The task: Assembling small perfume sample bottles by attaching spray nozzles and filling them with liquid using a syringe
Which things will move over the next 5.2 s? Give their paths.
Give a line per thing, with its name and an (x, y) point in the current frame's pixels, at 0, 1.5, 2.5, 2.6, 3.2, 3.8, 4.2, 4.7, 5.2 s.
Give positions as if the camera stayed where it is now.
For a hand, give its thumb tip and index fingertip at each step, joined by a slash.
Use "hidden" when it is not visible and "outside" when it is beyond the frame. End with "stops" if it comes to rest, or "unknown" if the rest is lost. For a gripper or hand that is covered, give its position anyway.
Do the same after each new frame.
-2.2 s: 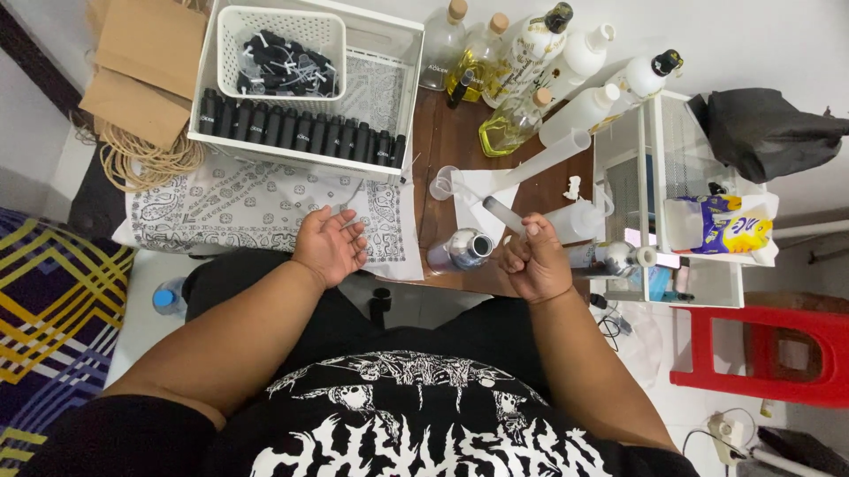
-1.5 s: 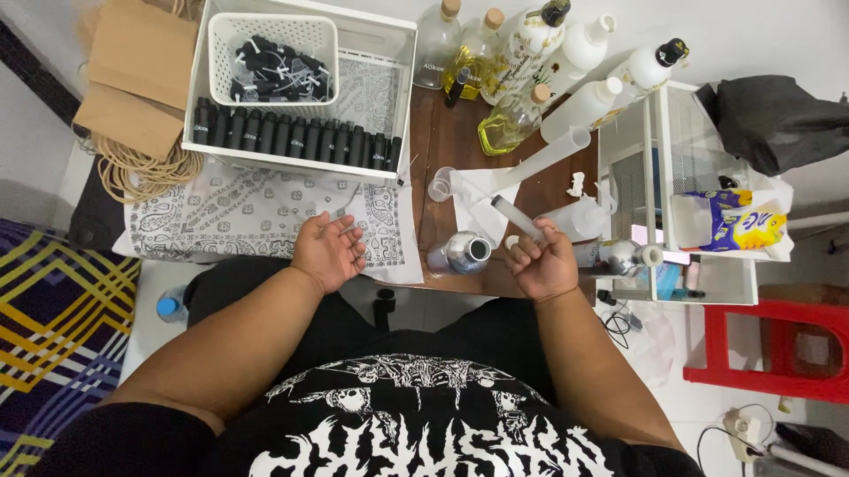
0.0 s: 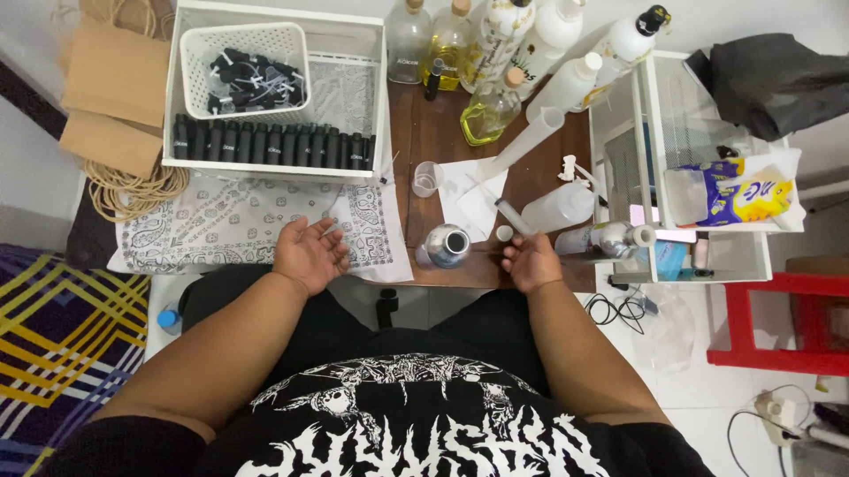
clear plastic syringe: (513, 219) (490, 224) (481, 232) stops
left hand: (304, 219)/(328, 223) (316, 220)/(331, 226) (316, 221)/(331, 226) (315, 221)/(331, 226) (322, 223)/(332, 227) (333, 226)/(341, 237) stops
right hand: (527, 234)/(523, 238) (491, 247)/(509, 237) (483, 263)/(493, 253) (484, 261)/(495, 251) (495, 244)/(500, 244) (493, 238)/(499, 235) (484, 217)/(490, 211) (501, 221)/(513, 225) (528, 212)/(567, 228)

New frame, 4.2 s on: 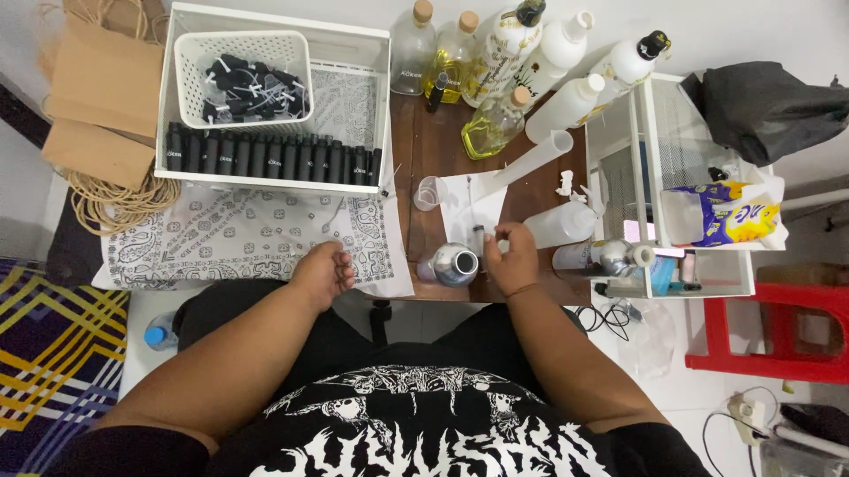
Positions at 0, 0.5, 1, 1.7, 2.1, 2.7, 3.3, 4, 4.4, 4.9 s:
translucent squeeze wash bottle: (561, 225) (561, 225) (561, 227) (538, 229) (524, 215) (501, 207) stops
right hand: (491, 234)/(497, 229) (505, 237)/(517, 241) (532, 228)/(568, 244) (514, 232)/(560, 215) (510, 225)/(538, 200) (488, 223)/(515, 187) (492, 220)/(508, 183) (496, 224)/(513, 190) stops

